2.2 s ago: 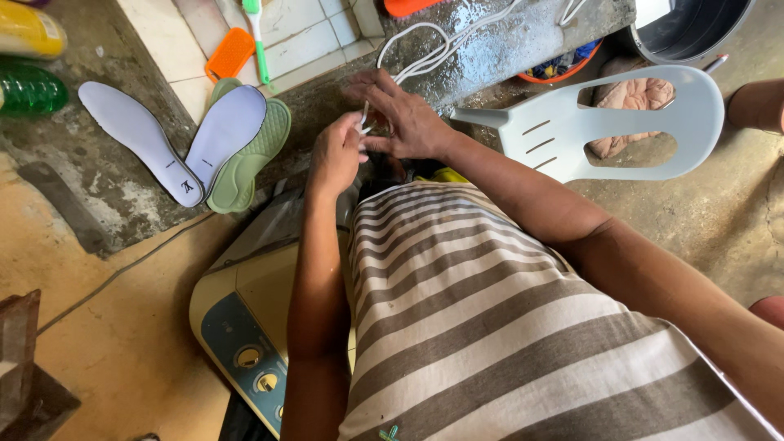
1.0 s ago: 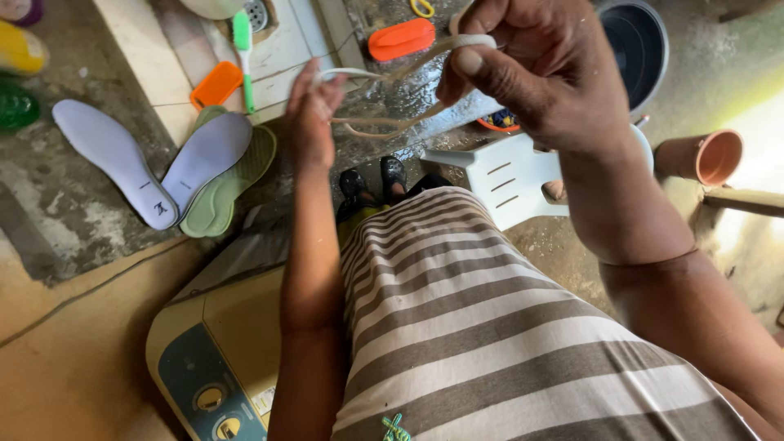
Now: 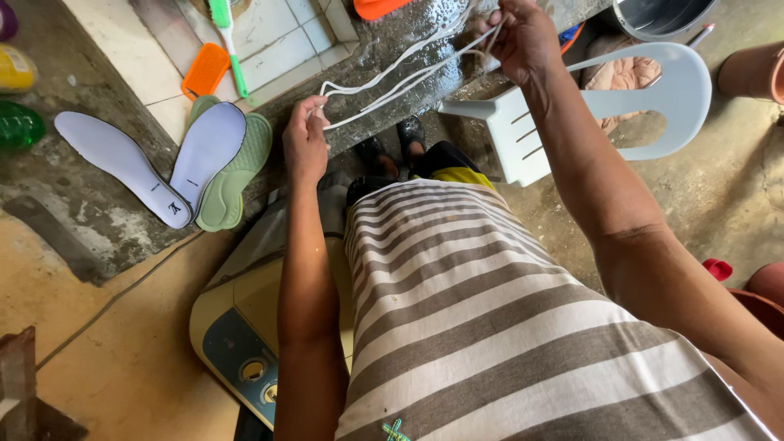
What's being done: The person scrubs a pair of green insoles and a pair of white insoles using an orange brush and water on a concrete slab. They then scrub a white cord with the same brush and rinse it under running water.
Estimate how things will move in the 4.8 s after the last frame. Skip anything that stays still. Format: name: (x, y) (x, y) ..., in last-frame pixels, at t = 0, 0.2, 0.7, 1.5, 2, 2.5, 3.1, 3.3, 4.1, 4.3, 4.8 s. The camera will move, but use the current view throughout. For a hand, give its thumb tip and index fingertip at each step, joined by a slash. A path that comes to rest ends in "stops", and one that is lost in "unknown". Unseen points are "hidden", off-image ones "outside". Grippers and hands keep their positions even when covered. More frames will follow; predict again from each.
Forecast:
white cord (folded shoelaces): (410, 74) (409, 75) (414, 74) (403, 79) (394, 72) (389, 74) (397, 81) (396, 76) (390, 83) (394, 84) (387, 87)
left hand: (315, 113)/(321, 102) (312, 114)/(319, 99) (307, 121)/(305, 105) (309, 138)/(301, 139) (308, 143)/(293, 134) (312, 139)/(296, 137) (311, 140)/(297, 136) (308, 141)/(295, 137) (307, 149)/(308, 145) (301, 148)/(304, 145) (294, 141)/(299, 138)
right hand: (509, 3)/(510, 15) (507, 5)/(499, 14) (387, 114)/(381, 98) (332, 131)/(335, 119) (320, 126)/(320, 114) (313, 119)/(313, 113) (317, 133)/(317, 123) (318, 132)/(319, 119) (317, 150)/(318, 145) (299, 127)/(294, 114) (293, 131)/(300, 125)

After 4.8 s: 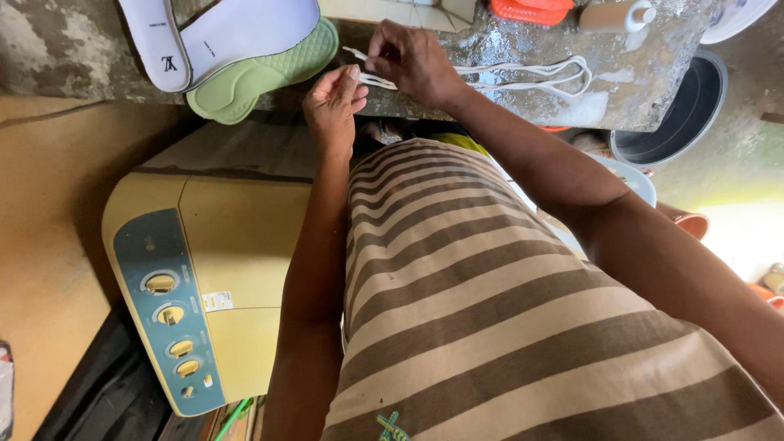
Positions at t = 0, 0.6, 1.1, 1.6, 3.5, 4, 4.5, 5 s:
white cord (folded shoelaces): (478, 77) (491, 77) (491, 77) (498, 80) (481, 84) (482, 89) (530, 48) (496, 68)
orange scrub brush: (530, 10) (530, 10) hidden hidden hidden hidden (446, 41) (527, 64)
left hand: (354, 70)/(357, 70) (360, 69)/(364, 67) (362, 69)/(363, 61) (372, 66)/(373, 58) (393, 92)/(388, 86) (387, 87)/(384, 86) (394, 80)/(389, 77) (399, 72)/(398, 72)
right hand: (366, 61)/(377, 59) (386, 69)/(388, 63) (389, 77)/(378, 63) (397, 97)/(400, 71) unknown

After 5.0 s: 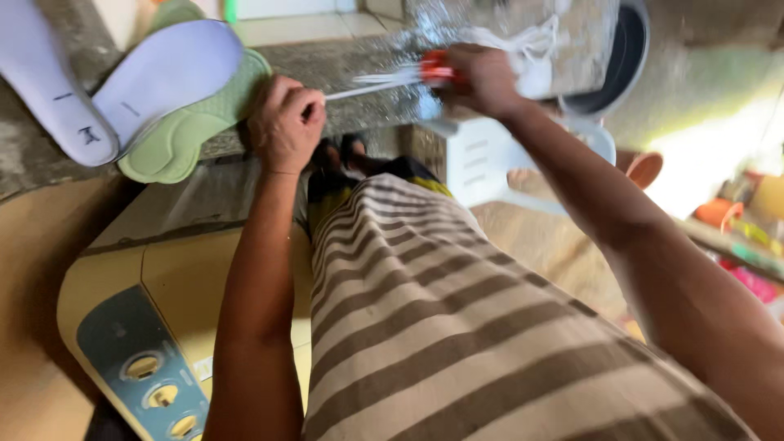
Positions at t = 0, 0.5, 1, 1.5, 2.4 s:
white cord (folded shoelaces): (414, 75) (431, 80) (476, 68) (467, 66) (437, 71)
orange scrub brush: (441, 70) (462, 75) (511, 104) (524, 113) (509, 109)
left hand: (318, 96)/(317, 97) (335, 87)/(333, 83) (393, 85)/(388, 74) (399, 64)/(397, 58) (372, 92)/(366, 84)
right hand: (415, 92)/(414, 62) (465, 59)/(473, 74) (518, 93)/(517, 108) (531, 100)/(527, 114) (512, 98)/(509, 108)

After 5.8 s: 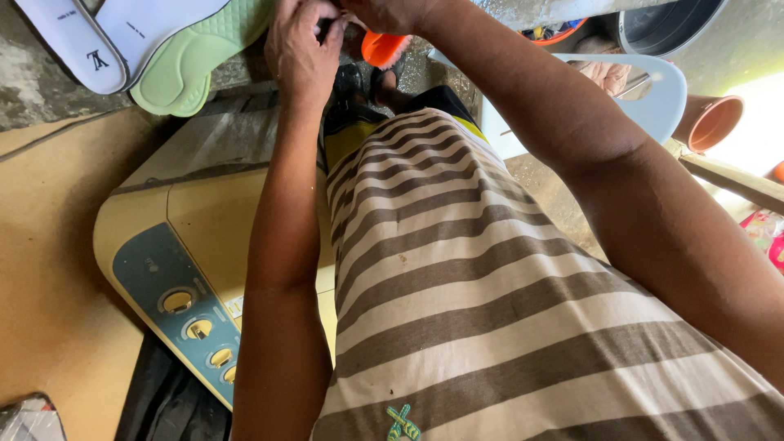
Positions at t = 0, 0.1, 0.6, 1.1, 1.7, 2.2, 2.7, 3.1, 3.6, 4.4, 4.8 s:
white cord (folded shoelaces): hidden hidden (366, 11) (418, 1) outside outside outside outside outside outside outside
orange scrub brush: hidden hidden hidden hidden outside outside (385, 4) outside outside outside (537, 29)
left hand: (343, 23)/(329, 13) (343, 24)/(330, 6) (343, 20)/(336, 19) (345, 25)/(341, 25) (349, 26)/(345, 23) (346, 21)/(337, 18) (348, 13)/(343, 11) (349, 12)/(345, 10) (344, 16)/(340, 15) (398, 7)/(393, 8) (432, 0)/outside

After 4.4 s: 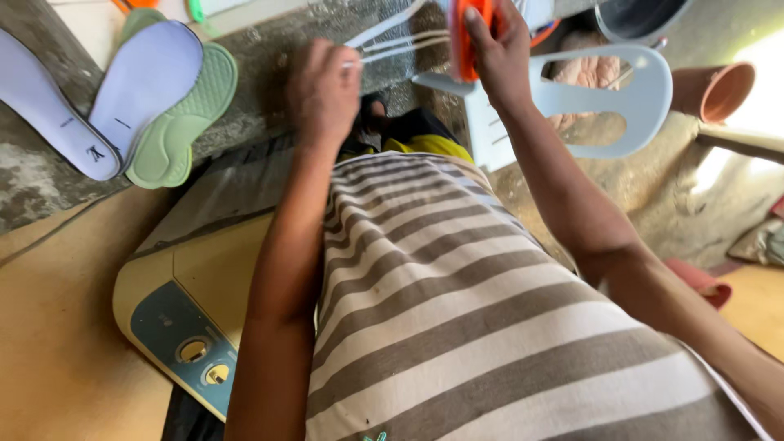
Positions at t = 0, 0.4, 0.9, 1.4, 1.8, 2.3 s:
white cord (folded shoelaces): (414, 31) (433, 35) (390, 47) (415, 36) (426, 6) (426, 29)
orange scrub brush: (469, 34) (487, 58) (447, 50) (471, 20) (385, 17) outside
left hand: (355, 60)/(350, 62) (388, 46)/(384, 29) (326, 80)/(313, 67) (317, 77)/(315, 76) stops
right hand: (469, 6)/(471, 22) (492, 42)/(492, 53) (452, 32)/(453, 27) (435, 21)/(447, 7) (399, 34)/(407, 18) (435, 11)/outside

